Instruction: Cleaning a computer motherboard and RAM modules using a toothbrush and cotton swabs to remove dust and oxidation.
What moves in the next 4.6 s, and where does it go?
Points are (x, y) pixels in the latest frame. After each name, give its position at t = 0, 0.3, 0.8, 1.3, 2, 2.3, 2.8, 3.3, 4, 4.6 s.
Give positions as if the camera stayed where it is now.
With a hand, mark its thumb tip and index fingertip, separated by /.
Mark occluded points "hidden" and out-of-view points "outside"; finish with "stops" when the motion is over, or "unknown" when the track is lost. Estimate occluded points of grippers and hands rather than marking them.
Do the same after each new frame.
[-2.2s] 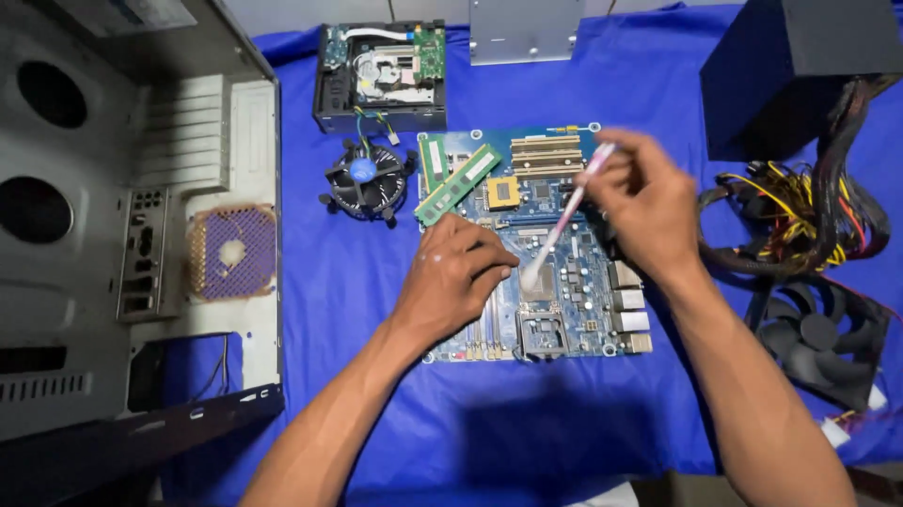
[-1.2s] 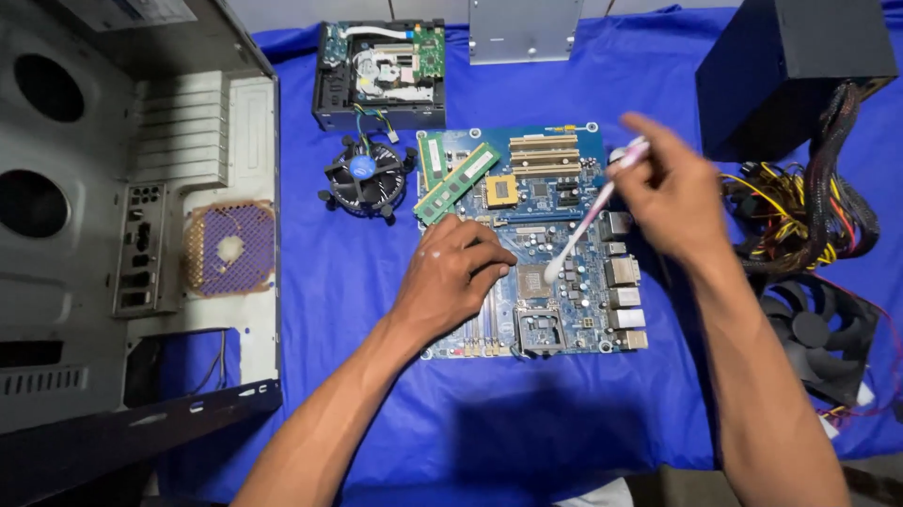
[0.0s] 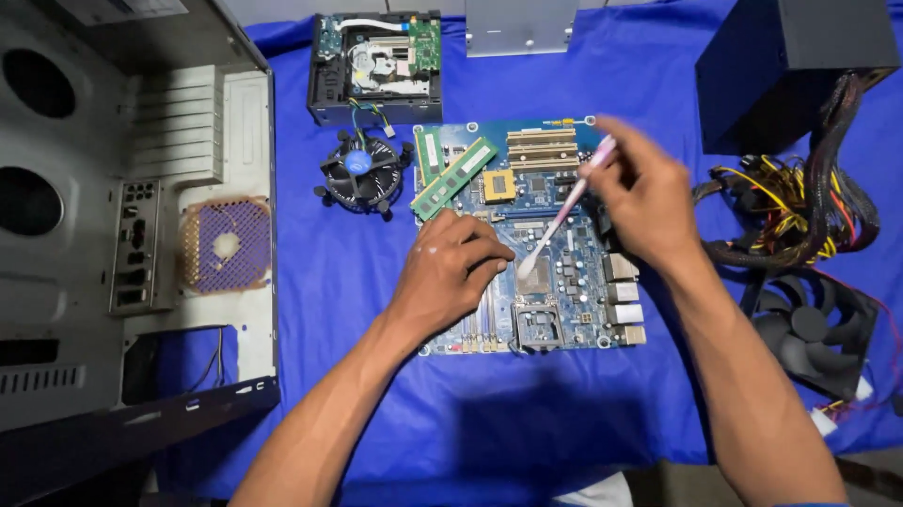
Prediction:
pink and white toothbrush: (567, 207) (560, 212) (589, 204) (577, 202) (578, 198) (578, 214) (583, 213) (568, 205) (591, 200) (574, 218)
right hand: (581, 174)/(592, 123) (580, 179)/(591, 134) (612, 164)/(610, 117) (596, 164)/(610, 118) (600, 162)/(612, 119) (596, 179)/(592, 137) (598, 171)/(598, 126) (586, 172)/(598, 129) (610, 160)/(620, 114) (589, 181)/(597, 137)

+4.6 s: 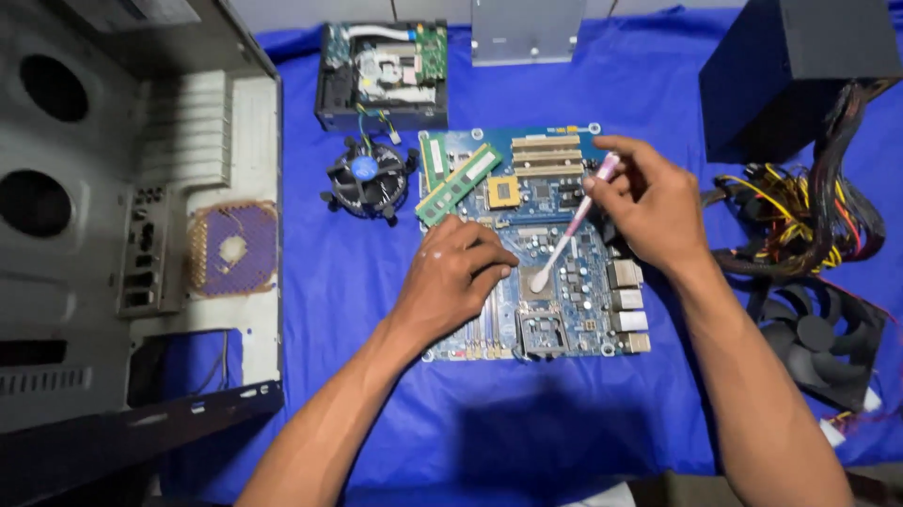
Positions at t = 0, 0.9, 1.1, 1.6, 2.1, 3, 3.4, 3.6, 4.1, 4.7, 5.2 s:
pink and white toothbrush: (576, 223) (593, 205) (590, 202) (585, 206) (587, 201) (586, 259) (607, 338) (581, 286) (522, 241) stops
left hand: (511, 268)/(509, 265) (509, 267)/(508, 264) (508, 266)/(509, 264) (507, 264)/(507, 263) (508, 264)/(508, 265) (506, 267)/(509, 263) (485, 255)/(493, 247) (447, 228)/(454, 221) (428, 216)/(438, 210) (438, 230)/(449, 223) (438, 231)/(449, 224)
right hand: (592, 185)/(599, 142) (613, 166)/(623, 119) (605, 163)/(620, 114) (590, 168)/(612, 120) (598, 163)/(621, 117) (618, 234)/(642, 237) (669, 370)/(658, 354) (646, 297)/(640, 288) (557, 245)/(552, 230) (554, 259)/(539, 243) (553, 257)/(540, 241)

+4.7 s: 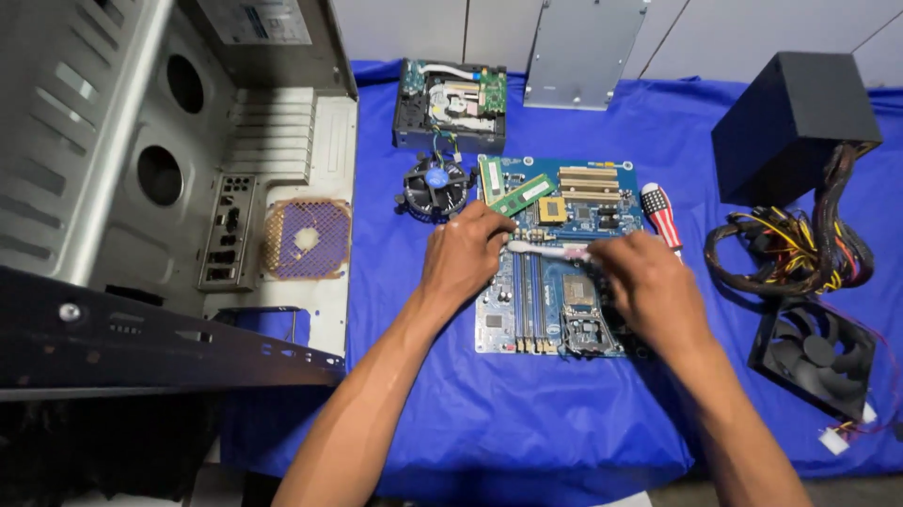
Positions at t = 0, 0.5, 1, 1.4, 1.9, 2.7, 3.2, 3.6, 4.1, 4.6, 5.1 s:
pink and white toothbrush: (564, 252) (571, 254) (576, 246) (642, 156) (601, 205) (598, 215) (598, 215) (592, 217) (593, 210) (602, 202) (616, 194)
green RAM stick: (514, 203) (516, 201) (518, 202) (508, 198) (527, 194) (527, 175) (529, 172) (547, 186) (552, 192) (552, 200) (558, 206)
left hand: (505, 236)/(515, 230) (504, 236)/(514, 232) (504, 227)/(509, 208) (496, 220)/(496, 205) (533, 225)/(536, 212) (527, 222)/(534, 189) (530, 223)/(535, 189) (540, 235)/(547, 205) (545, 238)/(555, 213) (552, 248)/(560, 223) (543, 254)/(553, 221)
right hand: (604, 268)/(592, 254) (603, 267)/(593, 252) (607, 252)/(600, 238) (676, 155)/(669, 156) (623, 206)/(621, 203) (616, 215)/(616, 211) (615, 214)/(615, 210) (608, 216)/(608, 213) (611, 210)/(610, 209) (620, 204)/(619, 202) (637, 195)/(637, 194)

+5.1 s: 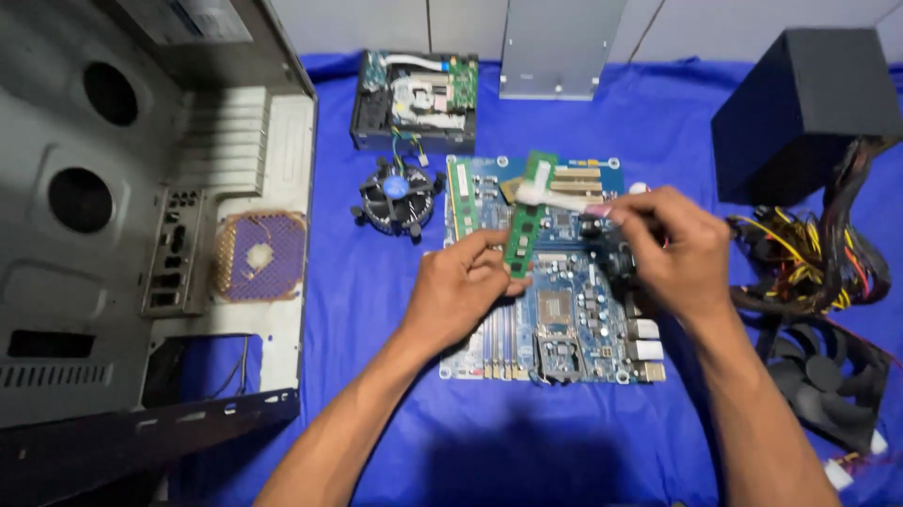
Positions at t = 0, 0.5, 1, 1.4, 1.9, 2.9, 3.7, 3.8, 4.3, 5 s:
pink and white toothbrush: (586, 206) (571, 225) (579, 217) (553, 235) (568, 227) (563, 229) (557, 241) (582, 205) (550, 249) (563, 245)
green RAM stick: (529, 214) (523, 213) (502, 237) (506, 257) (502, 245) (480, 238) (492, 231) (493, 228) (497, 220) (493, 220)
left hand: (503, 277)/(515, 238) (473, 256)/(498, 225) (480, 228)/(480, 223) (474, 224)/(495, 230) (500, 253)/(507, 216) (413, 216)/(488, 213) (479, 265)/(497, 195) (478, 274)/(493, 193) (480, 275)/(495, 185) (413, 224)/(488, 187)
right hand: (609, 207)/(608, 206) (593, 223)/(594, 223) (603, 219)/(606, 214) (573, 231)/(574, 230) (587, 224)/(585, 221) (581, 233)/(579, 227) (581, 240)/(577, 229) (609, 214)/(606, 204) (577, 250)/(574, 242) (589, 241)/(586, 237)

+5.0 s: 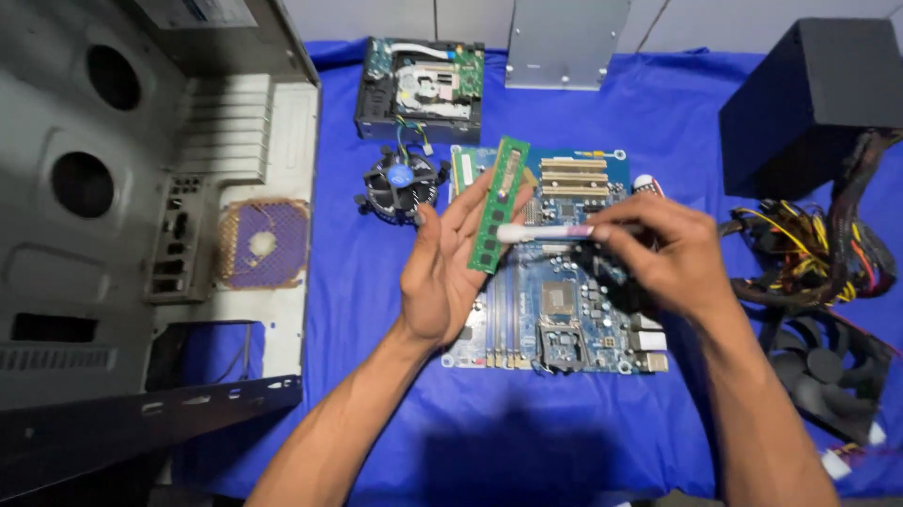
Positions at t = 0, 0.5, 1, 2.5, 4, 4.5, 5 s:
pink and white toothbrush: (567, 232) (571, 221) (584, 211) (545, 261) (577, 223) (562, 230) (565, 210)
green RAM stick: (498, 204) (498, 201) (508, 208) (516, 212) (509, 210) (491, 212) (491, 206)
left hand: (418, 206)/(494, 172) (417, 205)/(493, 169) (435, 205)/(505, 176) (442, 210)/(513, 184) (495, 235)/(494, 180) (462, 212)/(495, 188) (433, 193)/(496, 172)
right hand: (593, 229)/(590, 225) (595, 225)/(593, 218) (611, 213)/(606, 209) (567, 257)/(567, 251) (605, 222)/(601, 218) (589, 233)/(587, 224) (592, 220)/(587, 208)

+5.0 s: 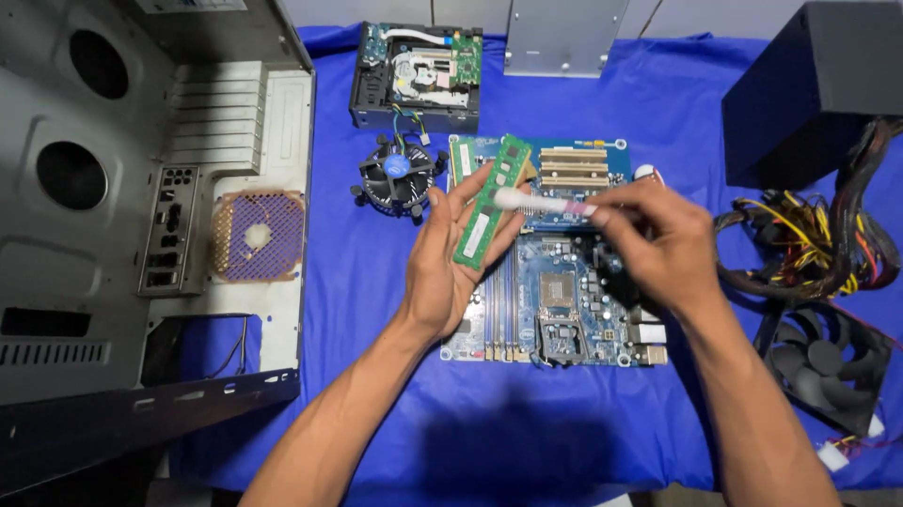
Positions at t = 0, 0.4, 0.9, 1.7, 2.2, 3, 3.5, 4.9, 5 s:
pink and white toothbrush: (566, 206) (543, 246) (616, 194) (583, 225) (544, 250) (530, 229) (549, 215) (546, 218) (519, 253)
green RAM stick: (491, 201) (498, 203) (509, 218) (513, 224) (520, 225) (490, 197) (496, 204) (491, 200) (491, 198)
left hand: (432, 188)/(496, 167) (435, 190)/(503, 174) (461, 198)/(522, 191) (458, 194)/(522, 200) (456, 196)/(531, 203) (438, 198)/(485, 179) (454, 202)/(494, 188) (421, 190)/(491, 172) (412, 192)/(492, 169)
right hand: (593, 216)/(588, 204) (567, 248)/(565, 239) (647, 189)/(649, 189) (606, 223)/(609, 219) (567, 247)/(567, 242) (554, 246)/(549, 233) (567, 233)/(568, 222) (568, 226)/(566, 215) (537, 253)/(534, 242)

